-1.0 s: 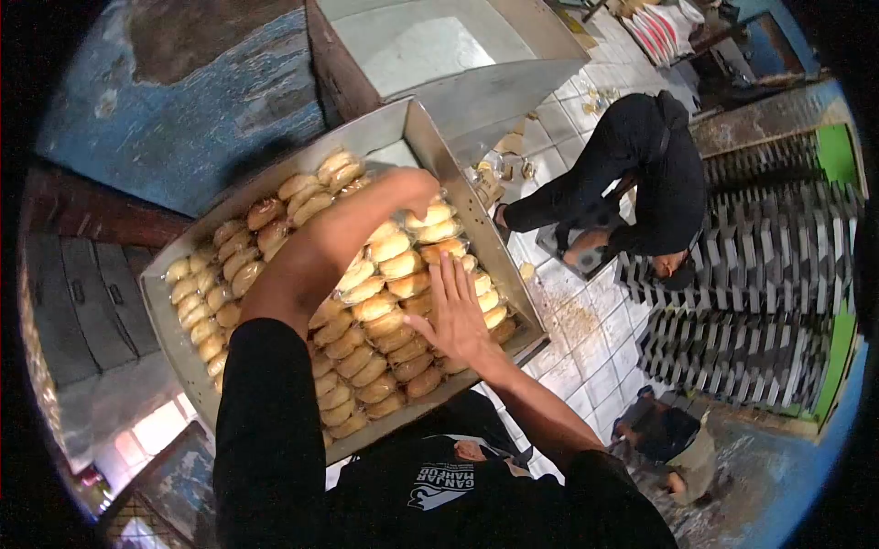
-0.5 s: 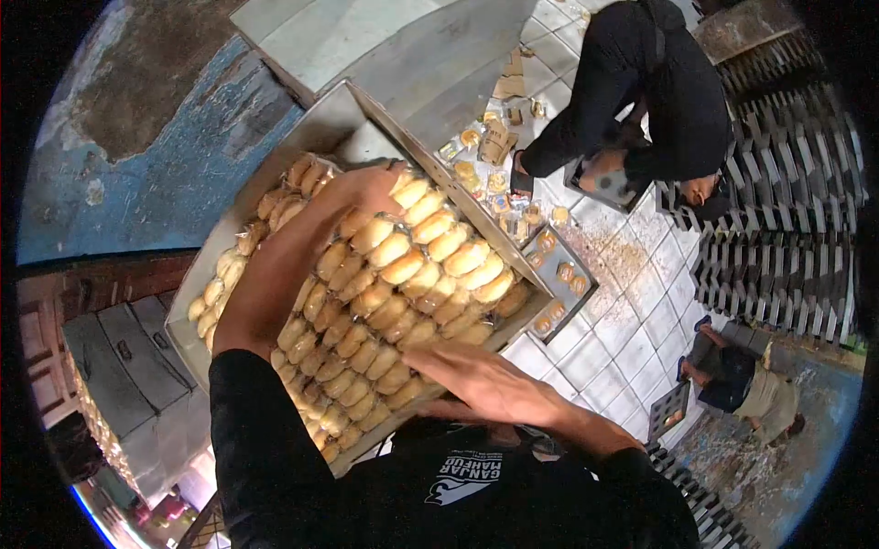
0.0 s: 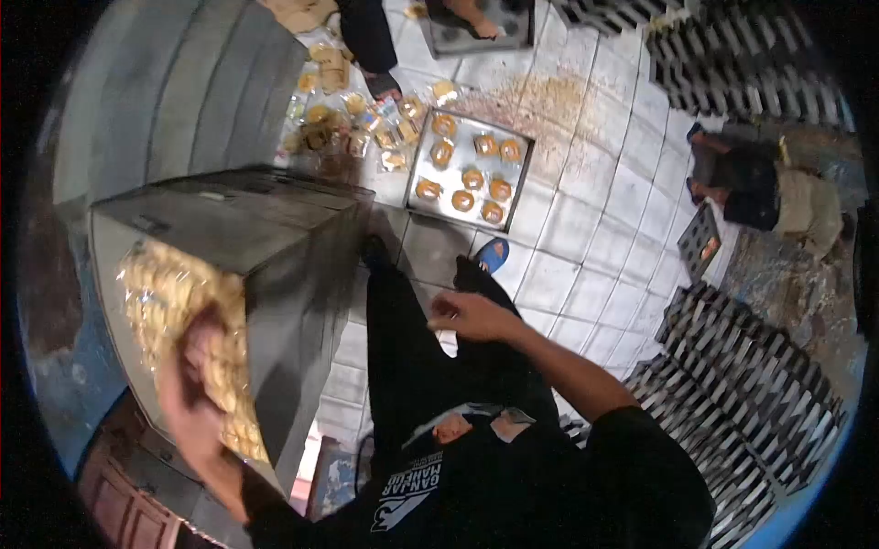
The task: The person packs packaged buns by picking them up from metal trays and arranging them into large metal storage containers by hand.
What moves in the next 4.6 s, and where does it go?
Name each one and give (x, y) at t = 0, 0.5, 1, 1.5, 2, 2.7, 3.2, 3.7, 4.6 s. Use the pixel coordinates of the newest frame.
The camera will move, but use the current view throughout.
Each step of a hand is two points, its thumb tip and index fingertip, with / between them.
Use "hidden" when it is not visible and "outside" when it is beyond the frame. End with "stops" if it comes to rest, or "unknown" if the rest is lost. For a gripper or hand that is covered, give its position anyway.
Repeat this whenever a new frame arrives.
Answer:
stack of plastic-wrapped buns: (500, 189) (490, 207) (497, 184) (511, 149) (487, 136) (492, 223) (348, 345) (124, 238) (134, 227)
left hand: (216, 367)/(201, 305) (478, 227)/(475, 224) (494, 195)/(502, 197) (506, 147)/(501, 147) (471, 142)/(468, 132) (490, 233)/(478, 215) (372, 445)/(297, 375) (98, 295)/(113, 272) (108, 307)/(93, 290)
right hand: (433, 325)/(434, 308) (487, 215)/(492, 201) (494, 187)/(495, 172) (518, 140)/(517, 143) (493, 132)/(483, 131) (511, 213)/(500, 216) (377, 398)/(349, 323) (89, 255)/(113, 238) (218, 443)/(189, 407)

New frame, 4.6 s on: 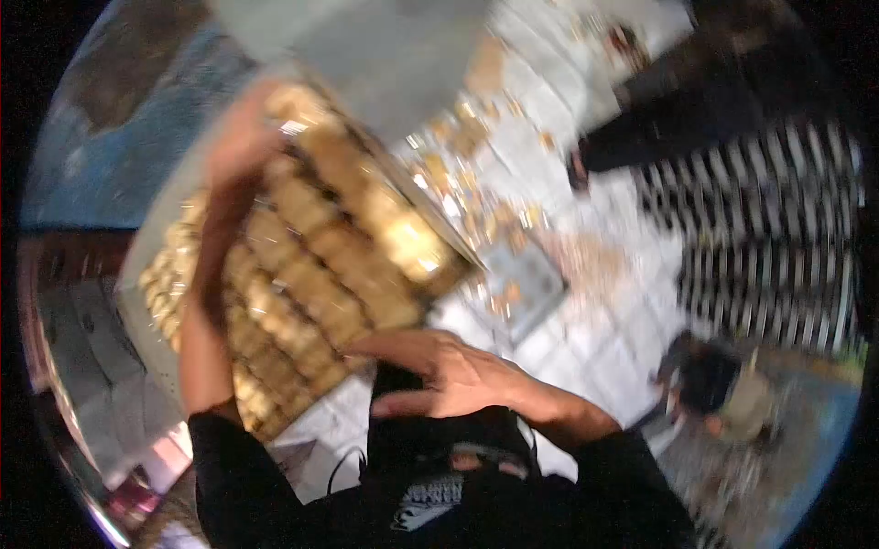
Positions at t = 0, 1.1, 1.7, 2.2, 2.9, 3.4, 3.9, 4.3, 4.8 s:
stack of plastic-wrapped buns: hidden (479, 283) (514, 250) (516, 293) (486, 421) (238, 472) (219, 418) (201, 410) hidden
left hand: (271, 151)/(270, 118) (472, 277)/(477, 279) (514, 242)/(521, 243) (515, 296)/(510, 294) (481, 438)/(470, 414) (240, 531)/(220, 490) (187, 427)/(170, 394) (191, 433)/(179, 400) (428, 508)/(455, 489)
right hand: (382, 390)/(357, 336) (490, 286)/(498, 277) (523, 240)/(521, 241) (524, 283)/(521, 286) (502, 435)/(497, 415) (249, 535)/(234, 483) (190, 440)/(213, 410) (219, 463)/(221, 439) (459, 494)/(475, 477)

